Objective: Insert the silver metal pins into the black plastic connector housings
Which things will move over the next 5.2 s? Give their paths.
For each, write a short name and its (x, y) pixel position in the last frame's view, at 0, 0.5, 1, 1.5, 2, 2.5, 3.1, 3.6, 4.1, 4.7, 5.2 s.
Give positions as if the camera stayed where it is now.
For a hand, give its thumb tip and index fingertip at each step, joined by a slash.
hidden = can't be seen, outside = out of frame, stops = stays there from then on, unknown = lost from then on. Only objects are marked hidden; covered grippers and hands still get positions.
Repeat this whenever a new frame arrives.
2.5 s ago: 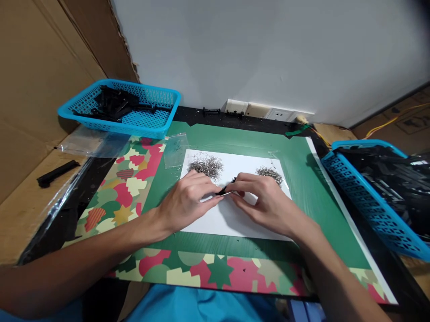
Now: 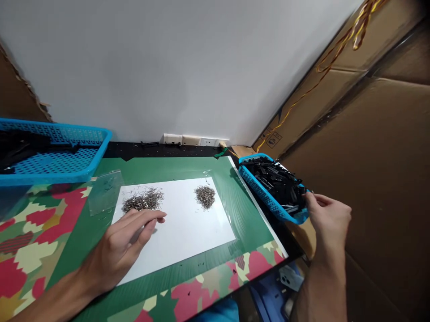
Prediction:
black plastic connector housing: (172, 145) (172, 145) (172, 145) (173, 145) (147, 196) (123, 196) (135, 201) (143, 212) (142, 214) (141, 211) (135, 209)
thin silver metal pick tool: hidden hidden hidden hidden hidden (165, 209) (168, 204) (161, 200) (164, 202) (164, 201) (159, 201)
left hand: (152, 225)/(164, 216) (151, 225)/(163, 221) (132, 205)/(142, 200) (141, 209)/(152, 207) (139, 210)/(159, 201) (126, 191)/(129, 195) (145, 201)/(150, 199) (157, 212)/(160, 215) (156, 211)/(149, 224) (154, 207)/(155, 215) (151, 205)/(146, 212)
right hand: (307, 191)/(307, 195) (229, 176)/(229, 177) (186, 170)/(182, 178) (174, 148)/(177, 143) (157, 196)/(151, 191) (166, 210)/(160, 216) (167, 205)/(168, 209) (157, 202)/(161, 206) (160, 204)/(161, 208) (157, 202)/(159, 205) (154, 204)/(156, 205)

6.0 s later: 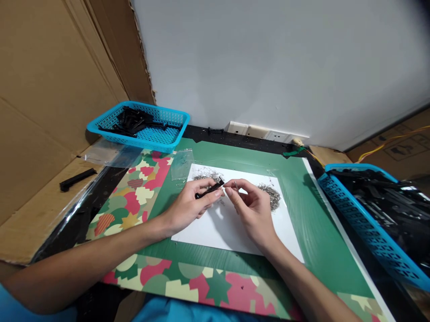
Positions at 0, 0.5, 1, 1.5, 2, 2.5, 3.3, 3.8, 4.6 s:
black plastic connector housing: (210, 189) (214, 181) (223, 185) (223, 208) (220, 215) (226, 213) (230, 213) (232, 202) (226, 194)
thin silver metal pick tool: (230, 187) (236, 186) (239, 193) (233, 200) (230, 200) (232, 201) (232, 209) (237, 212) (240, 194)
left hand: (224, 190)/(215, 195) (215, 182)/(223, 185) (228, 203)/(220, 184) (218, 184)/(220, 196) (222, 187)/(222, 203) (223, 187)/(219, 202) (223, 189)/(220, 201) (220, 186)/(219, 195) (221, 198)/(224, 192)
right hand: (227, 189)/(225, 190) (231, 190)/(230, 192) (236, 196)/(235, 197) (232, 201)/(228, 202) (229, 202)/(227, 199) (232, 201)/(227, 200) (232, 204)/(225, 204) (232, 203)/(223, 194) (243, 199)/(224, 193)

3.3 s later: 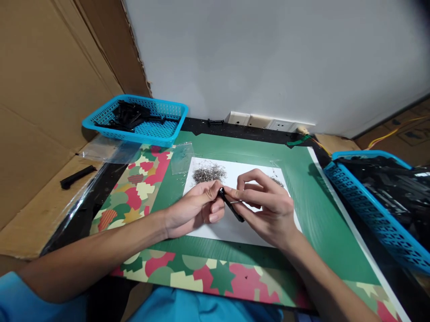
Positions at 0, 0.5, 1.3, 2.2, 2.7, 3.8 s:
black plastic connector housing: (231, 206) (233, 194) (227, 187) (235, 193) (231, 198) (234, 194)
thin silver metal pick tool: (234, 201) (238, 204) (241, 186) (241, 183) (240, 179) (251, 175)
left hand: (223, 182)/(221, 194) (221, 178)/(219, 188) (222, 191)/(225, 185) (221, 200)/(224, 195) (222, 202)/(224, 199) (222, 198)/(223, 192)
right hand: (233, 197)/(226, 197) (233, 196)/(224, 186) (244, 191)/(224, 186) (251, 182)/(238, 183) (233, 184)/(234, 189) (247, 180)/(242, 183)

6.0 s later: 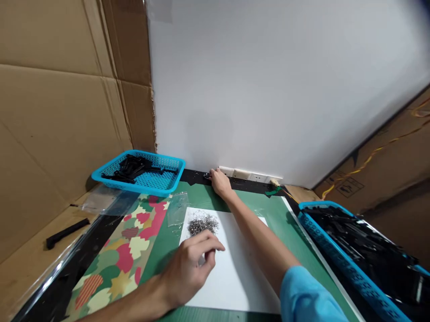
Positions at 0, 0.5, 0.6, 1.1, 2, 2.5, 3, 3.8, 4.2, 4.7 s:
black plastic connector housing: (209, 176) (215, 238) (217, 239) (221, 226) (219, 264) (222, 277) (221, 277) (219, 271) stops
thin silver metal pick tool: hidden hidden hidden (216, 249) (232, 233) (227, 244) (225, 242) (226, 242) (228, 240) (225, 243)
left hand: (212, 251)/(225, 253) (214, 234)/(218, 224) (216, 238)/(220, 230) (214, 233)/(213, 226) (215, 237)/(212, 239) (221, 248)/(217, 253) (221, 246)/(218, 251) (218, 240)/(214, 249) (219, 241)/(216, 250) (218, 239)/(212, 247)
right hand: (207, 181)/(210, 176) (218, 236)/(218, 236) (222, 236)/(222, 239) (222, 251)/(219, 251) (230, 239)/(232, 233) (225, 250)/(225, 241) (224, 250)/(225, 241) (217, 248)/(217, 248) (221, 243)/(220, 247) (220, 241)/(228, 256)

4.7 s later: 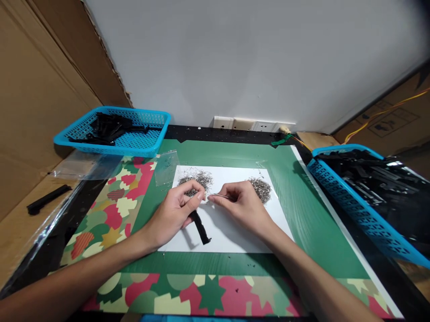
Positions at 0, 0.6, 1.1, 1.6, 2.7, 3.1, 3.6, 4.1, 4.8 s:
black plastic connector housing: (200, 225) (203, 226) (203, 227) (213, 190) (209, 230) (211, 233) (213, 229) (212, 229) (210, 243)
thin silver metal pick tool: (215, 196) (215, 195) (215, 195) (234, 185) (214, 216) (217, 217) (216, 220) (212, 216) (209, 224)
left hand: (205, 193)/(201, 201) (206, 194)/(202, 201) (206, 196)/(204, 202) (202, 190)/(203, 188) (206, 200)/(203, 209) (209, 203)/(209, 208) (207, 199)/(204, 207) (207, 202)/(207, 206) (209, 212)/(204, 216)
right hand: (208, 195)/(219, 207) (208, 196)/(210, 199) (207, 196)/(209, 198) (224, 185)/(226, 186) (211, 215)/(205, 217) (213, 215)/(207, 219) (213, 217)/(205, 222) (215, 210)/(206, 218) (213, 218)/(203, 226)

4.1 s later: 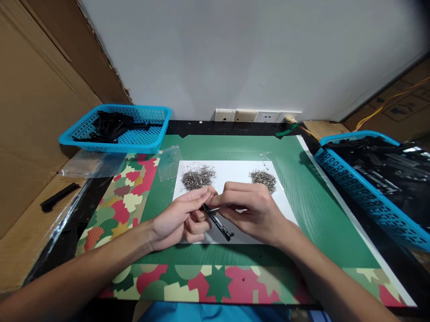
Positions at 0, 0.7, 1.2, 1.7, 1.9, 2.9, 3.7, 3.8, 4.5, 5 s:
black plastic connector housing: (217, 222) (215, 235) (203, 237) (204, 236) (202, 231) (210, 197) (201, 168) (191, 167) (203, 173) (214, 180)
thin silver metal pick tool: (216, 209) (214, 217) (217, 218) (219, 216) (218, 211) (228, 206) (224, 205) (218, 226) (218, 216) (223, 195)
left hand: (211, 195)/(211, 200) (214, 205)/(208, 209) (214, 202)/(218, 206) (215, 194)/(214, 211) (215, 193)/(213, 207) (195, 172)/(192, 182) (203, 177)/(202, 169) (195, 172)/(190, 156) (204, 179)/(206, 188) (216, 195)/(214, 198)
right hand: (219, 203)/(210, 211) (218, 211)/(208, 218) (215, 218)/(209, 221) (222, 211)/(213, 218) (223, 207)/(210, 211) (226, 208)/(221, 205) (218, 209)/(220, 208) (216, 234)/(217, 228) (215, 221)/(216, 224) (222, 194)/(219, 195)

